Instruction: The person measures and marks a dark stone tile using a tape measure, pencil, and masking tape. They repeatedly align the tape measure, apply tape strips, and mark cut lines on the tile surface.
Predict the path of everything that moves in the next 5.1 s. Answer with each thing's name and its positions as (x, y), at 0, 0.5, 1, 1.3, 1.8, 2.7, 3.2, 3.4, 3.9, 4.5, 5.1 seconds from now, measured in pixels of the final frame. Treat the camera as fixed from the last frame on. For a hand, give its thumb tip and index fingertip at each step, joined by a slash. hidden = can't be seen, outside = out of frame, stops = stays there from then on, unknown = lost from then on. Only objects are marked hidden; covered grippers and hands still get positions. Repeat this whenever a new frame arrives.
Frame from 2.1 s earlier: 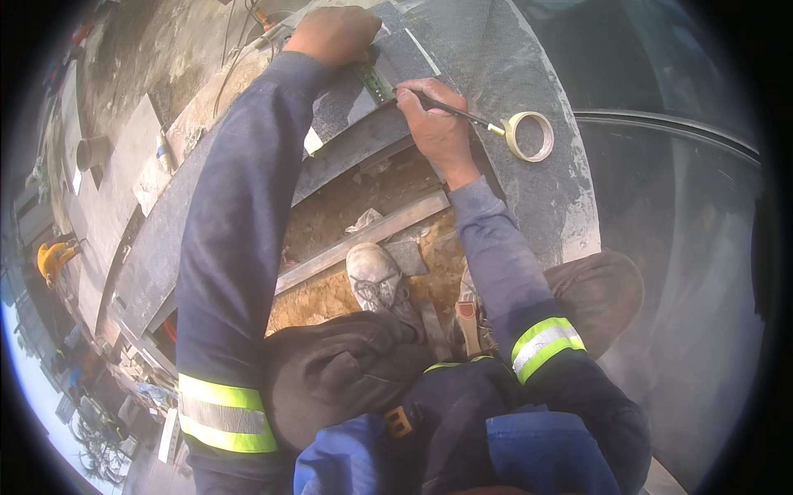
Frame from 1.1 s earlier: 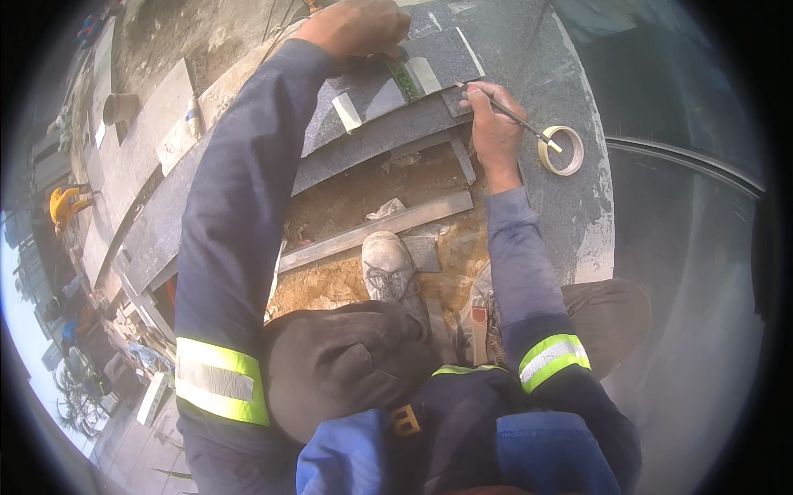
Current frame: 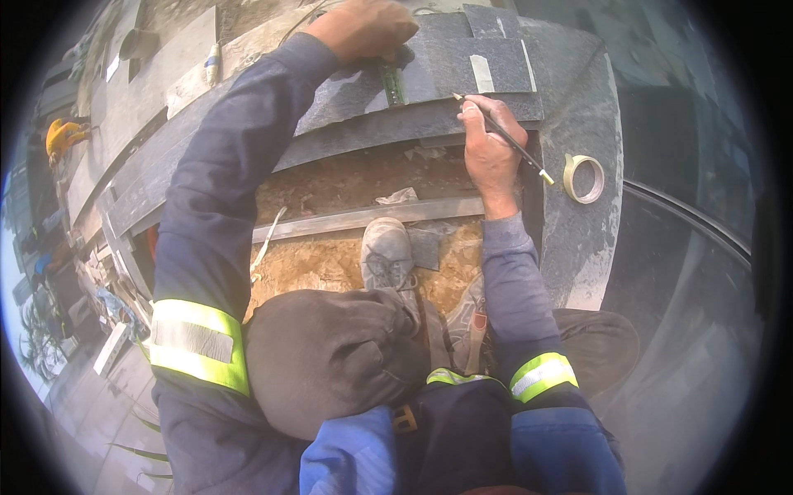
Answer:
black tape measure with green blade: (392, 54) (386, 54) (370, 66) (278, 111) (268, 125) (264, 134) (264, 134) (264, 134) (264, 134) (303, 132) (477, 220)
black pencil with yellow end: (504, 136) (456, 126) (540, 145) (625, 77) (559, 185) (511, 198) (505, 194) (504, 196) (559, 157) (571, 130) (534, 142)
roll of cream masking tape: (584, 179) (584, 179) (584, 179) (584, 179) (580, 173) (509, 202) (503, 201) (505, 204) (563, 164) (586, 179) (611, 197)
left hand: (400, 52)/(375, 47) (397, 53)/(379, 46) (373, 62)/(367, 58) (308, 69)/(304, 65) (260, 72)/(248, 62) (485, 175)/(481, 171) (473, 171)/(468, 172) (474, 171)/(466, 172) (477, 177)/(474, 167) (327, 146)/(302, 96) (474, 262)/(493, 163)
right hand: (469, 107)/(467, 101) (416, 106)/(416, 98) (506, 103)/(500, 98) (597, 61)/(597, 52) (561, 202)/(571, 185) (507, 235)/(502, 209) (501, 229)/(498, 211) (504, 227)/(501, 213) (554, 185)/(558, 178) (550, 160)/(551, 148) (500, 193)/(502, 183)

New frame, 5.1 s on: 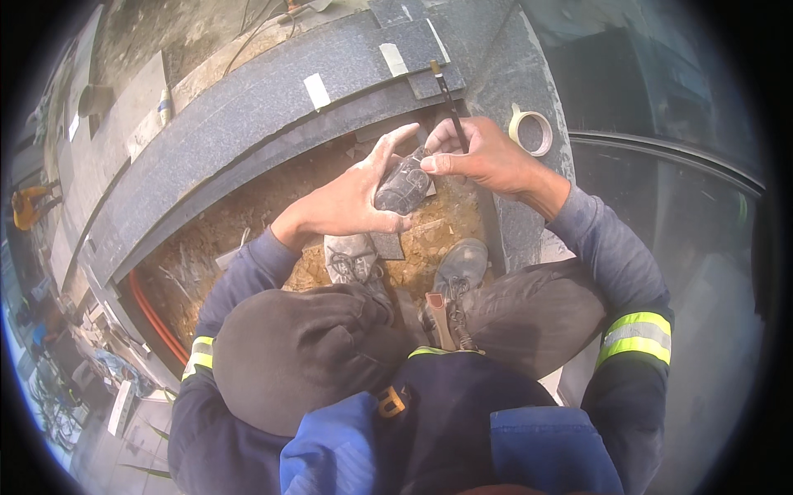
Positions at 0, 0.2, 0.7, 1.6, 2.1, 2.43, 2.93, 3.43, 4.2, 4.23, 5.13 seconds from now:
black tape measure with green blade: (403, 187) (330, 189) (232, 166) (235, 170) (261, 211) (282, 199) (282, 190) (282, 191) (235, 171) (236, 174) (246, 179)
black pencil with yellow end: (450, 105) (487, 42) (465, 38) (447, 33) (589, 83) (584, 97) (563, 86) (546, 80) (548, 73) (548, 74) (440, 37)
left hand: (412, 230)/(417, 136) (341, 199)/(345, 167) (249, 137)/(238, 145) (257, 131)/(238, 150) (284, 176)/(266, 187) (295, 171)/(281, 182) (286, 172)/(297, 158) (286, 172)/(300, 156) (255, 127)/(246, 141) (256, 128)/(249, 142) (266, 133)/(253, 149)
right hand: (426, 160)/(430, 152) (454, 73)/(462, 80) (439, 62)/(448, 70) (409, 44)/(417, 61) (556, 41)/(538, 44) (533, 49)/(515, 57) (527, 52)/(504, 59) (519, 52)/(497, 60) (529, 47)/(514, 50) (529, 47)/(515, 51) (413, 42)/(415, 58)

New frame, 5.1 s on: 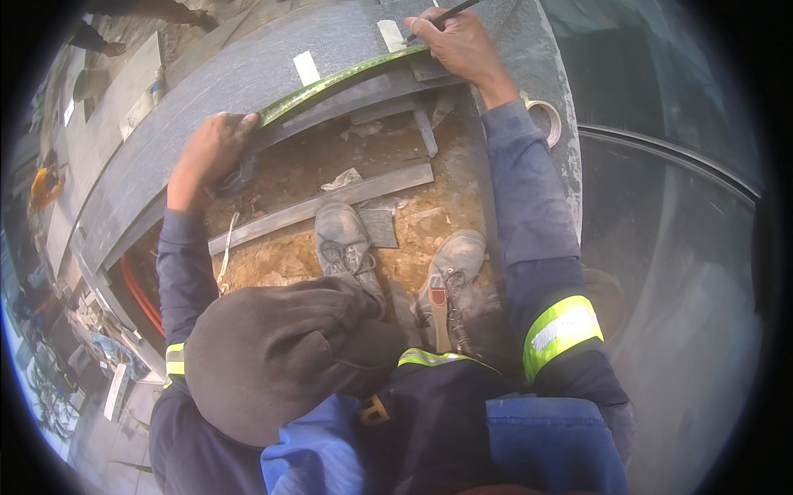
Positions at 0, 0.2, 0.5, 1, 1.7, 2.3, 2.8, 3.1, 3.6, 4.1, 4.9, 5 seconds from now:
black tape measure with green blade: (233, 165) (234, 165) (233, 165) (233, 166) (236, 166) (248, 158) (249, 158) (249, 159) (250, 156) (222, 169) (184, 152) (184, 152)
black pencil with yellow end: (446, 16) (461, 20) (458, 20) (456, 21) (488, 18) (364, 33) (361, 37) (360, 38) (359, 38) outside (676, 108) (679, 107)
roll of cream masking tape: (543, 124) (543, 124) (543, 124) (543, 124) (543, 124) (543, 124) (543, 124) (543, 124) (543, 124) (407, 48) (145, 31) (153, 25)
left hand: (255, 115)/(242, 132) (256, 115)/(248, 128) (255, 116)/(245, 127) (256, 116)/(246, 127) (255, 116)/(250, 122) (262, 109)/(247, 126) (263, 110)/(249, 123) (263, 110)/(251, 123) (263, 110)/(249, 123) (223, 104)/(235, 102) (159, 30)/(144, 36) (166, 42)/(150, 46)
right hand: (416, 20)/(418, 38) (410, 29)/(414, 39) (407, 31)/(412, 39) (406, 31)/(410, 39) (430, 11)/(429, 21) (317, 57)/(330, 66) (317, 60)/(332, 70) (316, 61)/(334, 71) (317, 58)/(330, 68) outside (644, 78)/(634, 54) (644, 83)/(638, 61)

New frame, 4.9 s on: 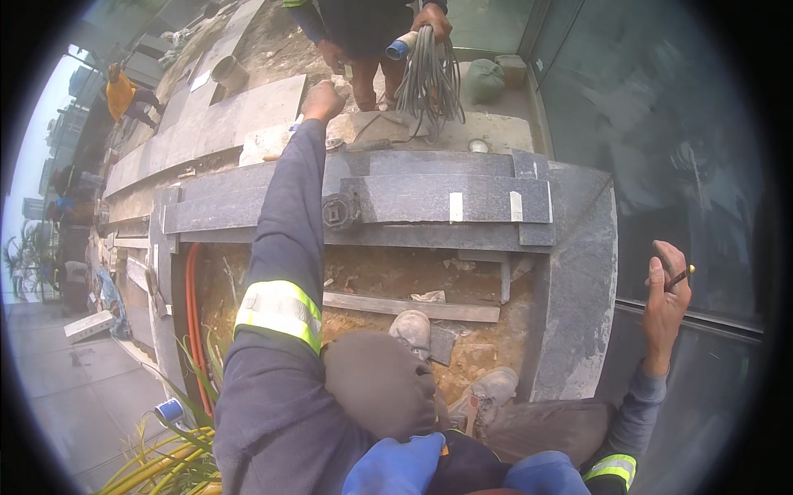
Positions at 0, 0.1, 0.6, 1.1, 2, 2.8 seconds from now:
black pencil with yellow end: (678, 278) (681, 278) (680, 265) (681, 263) (598, 276) (550, 187)
roll of cream masking tape: (338, 87) (346, 86) (378, 85) (372, 69) (583, 265) (565, 209)
left hand: (348, 94)/(332, 88) (344, 107)/(329, 99) (370, 117)/(361, 102) (384, 80)/(367, 80) (530, 240)/(528, 241) (460, 198)/(450, 205)
right hand: (660, 261)/(659, 244) (660, 264)/(661, 248) (655, 255)/(661, 238) (653, 253)/(658, 235) (569, 279)/(571, 259) (549, 205)/(571, 207)

